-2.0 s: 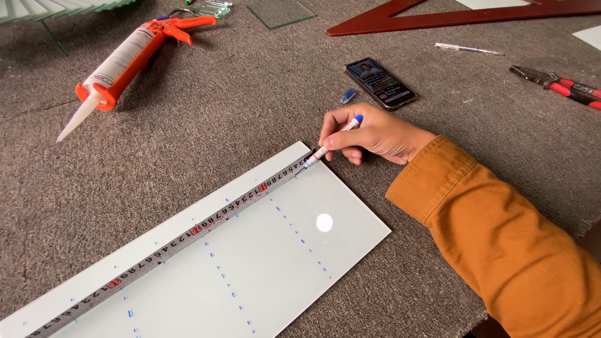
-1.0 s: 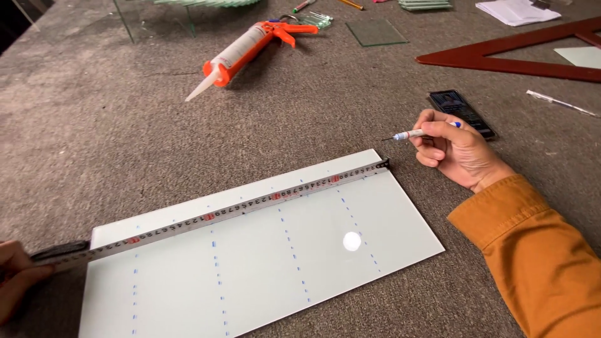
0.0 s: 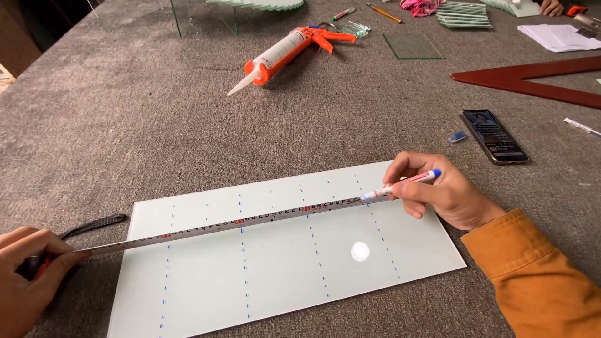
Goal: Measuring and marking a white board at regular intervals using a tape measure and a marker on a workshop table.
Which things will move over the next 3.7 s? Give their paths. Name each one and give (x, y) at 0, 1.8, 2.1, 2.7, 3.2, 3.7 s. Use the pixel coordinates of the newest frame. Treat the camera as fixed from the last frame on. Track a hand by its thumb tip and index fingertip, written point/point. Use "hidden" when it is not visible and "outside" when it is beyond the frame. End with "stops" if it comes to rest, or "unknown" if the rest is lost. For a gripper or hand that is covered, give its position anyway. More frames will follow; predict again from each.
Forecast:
white marker with blue end: (399, 186) (382, 195) (384, 195) (384, 196) (387, 190) (391, 188)
tape measure: (225, 225) (221, 229) (224, 227) (226, 227) (231, 226) (238, 224)
left hand: (86, 249)/(72, 265) (64, 259)/(60, 264) (68, 258)/(63, 265) (72, 258)/(63, 267) (80, 257)/(70, 266) (88, 252)/(73, 266)
right hand: (394, 190)/(391, 186) (372, 199)/(377, 203) (373, 199)/(378, 203) (375, 199)/(380, 204) (378, 193)/(381, 196) (384, 189)/(385, 192)

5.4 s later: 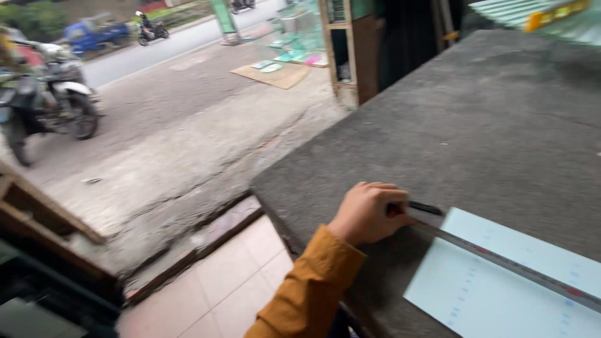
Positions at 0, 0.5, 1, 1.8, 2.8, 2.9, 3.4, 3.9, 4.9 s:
tape measure: (502, 262) (462, 248) (580, 297) (539, 290) (540, 293) (540, 292) (541, 293) (554, 297) (573, 298)
left hand: (408, 223)/(400, 216) (411, 225)/(399, 219) (384, 212)/(373, 207) (395, 221)/(380, 219) (398, 219)/(382, 219) (398, 219)/(382, 219) (398, 220)/(383, 219) (397, 222)/(383, 221) (404, 223)/(387, 220)

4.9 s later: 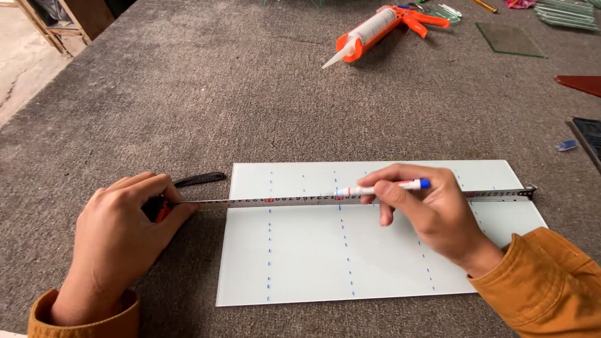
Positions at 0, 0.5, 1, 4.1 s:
white marker with blue end: (380, 189) (359, 204) (359, 203) outside
tape measure: (343, 197) (331, 199) (330, 199) hidden
right hand: (376, 184)/(361, 187) (354, 205)/(339, 205) (354, 206)/(339, 204) outside

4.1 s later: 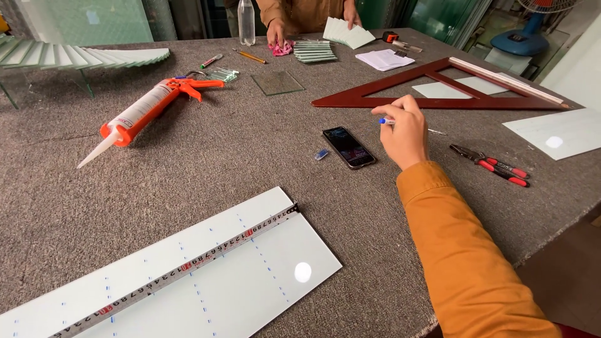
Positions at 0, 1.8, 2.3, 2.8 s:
white marker with blue end: (390, 122) (417, 114) (415, 115) (405, 118)
right hand: (389, 122)/(374, 117) (443, 93)/(406, 108) (443, 95)/(401, 109) (427, 96)/(389, 113)

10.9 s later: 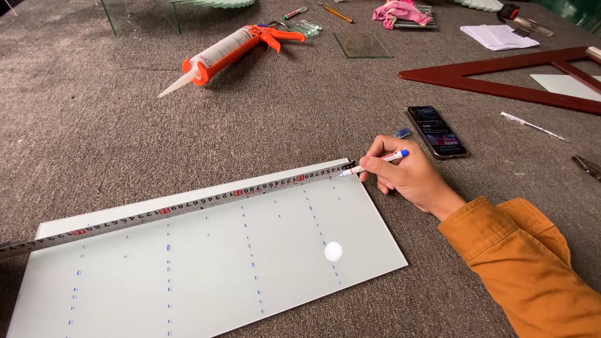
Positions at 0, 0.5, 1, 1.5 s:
white marker with blue end: (373, 164) (373, 164) (378, 159) (395, 149)
right hand: (360, 161)/(365, 163) (359, 162)/(365, 164) (368, 154)/(372, 158) (389, 143)/(403, 152)

